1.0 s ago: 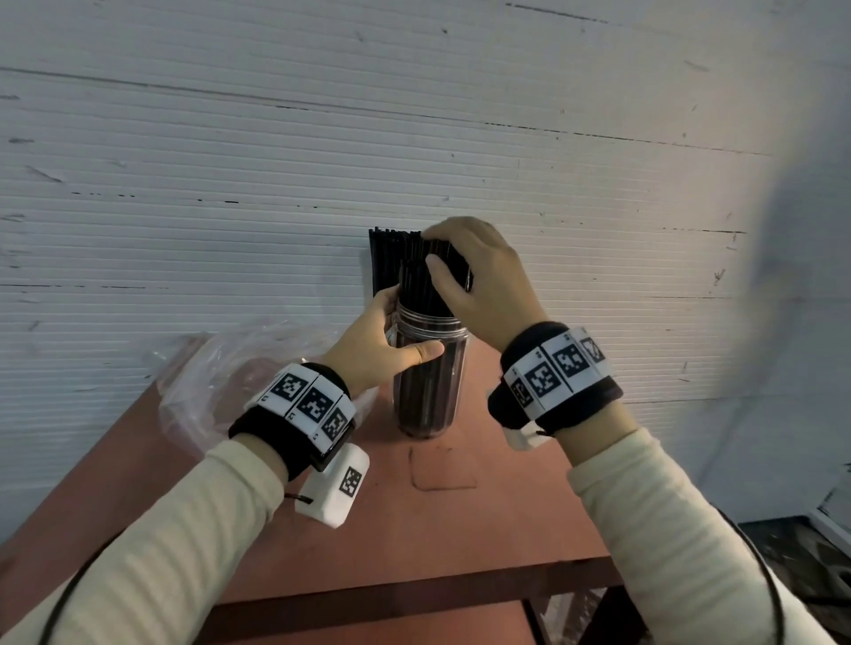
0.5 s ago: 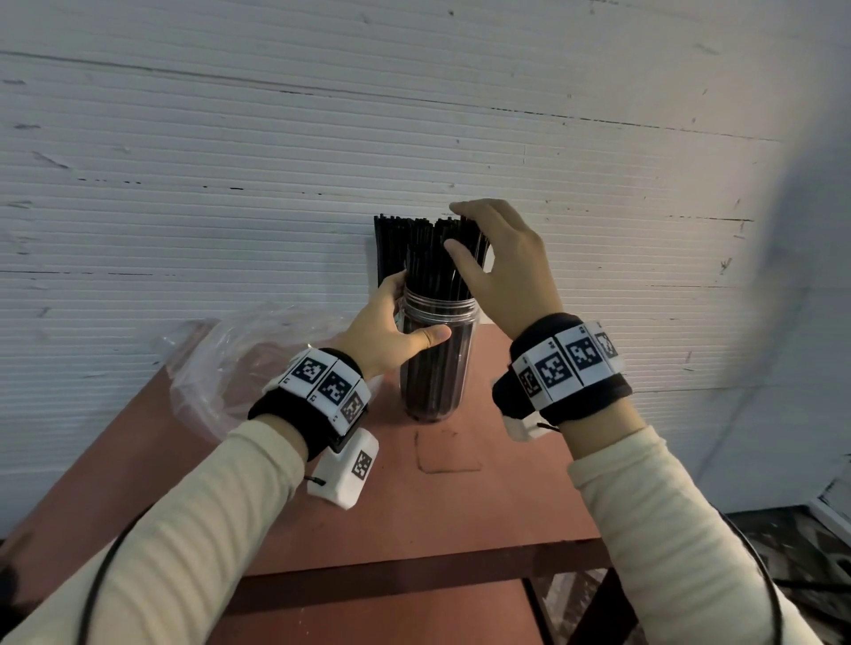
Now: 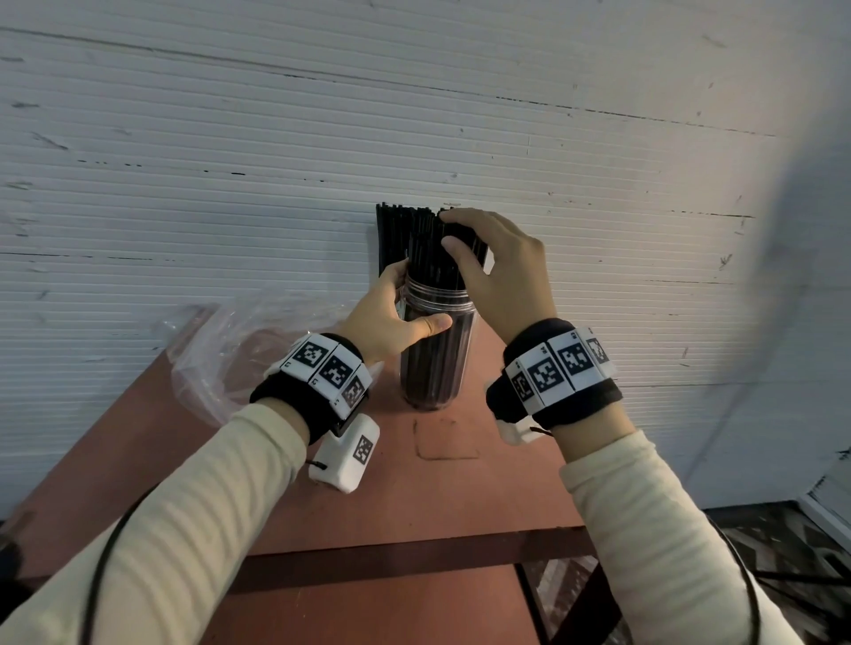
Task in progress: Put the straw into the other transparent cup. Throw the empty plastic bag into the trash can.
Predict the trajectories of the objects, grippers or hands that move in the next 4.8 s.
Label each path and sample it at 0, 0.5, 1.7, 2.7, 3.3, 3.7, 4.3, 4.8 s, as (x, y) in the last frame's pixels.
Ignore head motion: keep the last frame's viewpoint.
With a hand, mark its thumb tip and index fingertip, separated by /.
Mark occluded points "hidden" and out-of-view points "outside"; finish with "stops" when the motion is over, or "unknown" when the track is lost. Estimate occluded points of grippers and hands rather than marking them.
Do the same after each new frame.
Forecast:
transparent plastic jar with threaded rim: (436, 346) (436, 347) (433, 351) (524, 292) (512, 284) stops
bunch of black straws: (436, 250) (442, 249) (435, 251) (546, 225) (522, 227) stops
clear empty plastic bag: (246, 348) (246, 348) (246, 348) (246, 348) (246, 348) (246, 348) (246, 348) (289, 307)
left hand: (447, 318)/(415, 263) (447, 317)/(415, 261) (448, 317)/(421, 264) (432, 250)/(389, 217) (423, 267)/(381, 244) (423, 252)/(370, 222) (292, 302)/(304, 273) (246, 256)/(265, 232)
right hand: (454, 234)/(447, 215) (469, 227)/(461, 201) (435, 262)/(433, 229) (521, 269)/(543, 236) (499, 257)/(533, 242) (507, 260)/(571, 242) (322, 370)/(315, 368) (343, 354)/(335, 330)

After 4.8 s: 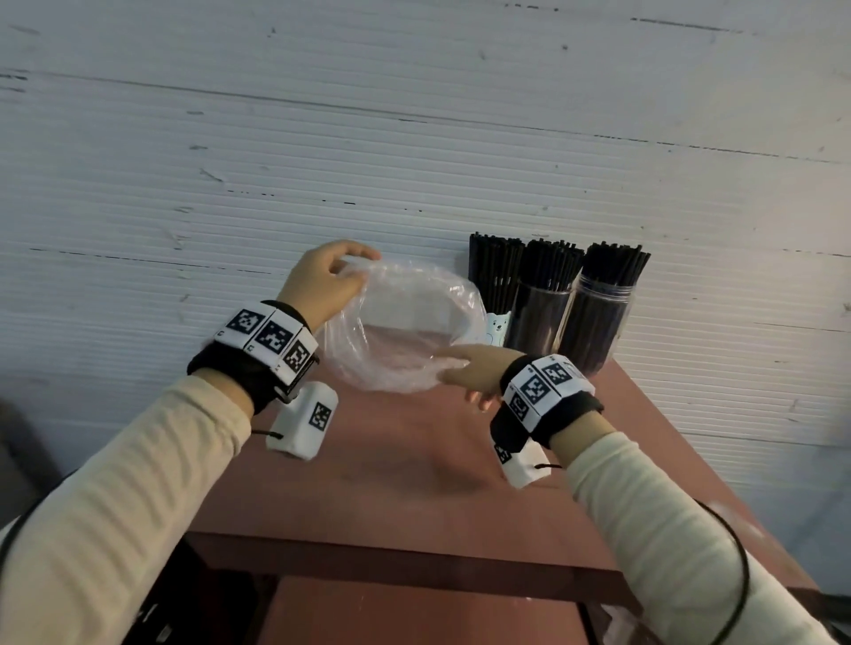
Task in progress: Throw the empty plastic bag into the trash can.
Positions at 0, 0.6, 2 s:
clear empty plastic bag: (403, 326) (478, 291) (470, 295)
left hand: (366, 278)/(383, 258) (463, 294)/(465, 264) (451, 312)/(443, 226)
right hand: (436, 372)/(427, 348) (454, 286)/(454, 230) (478, 294)/(467, 245)

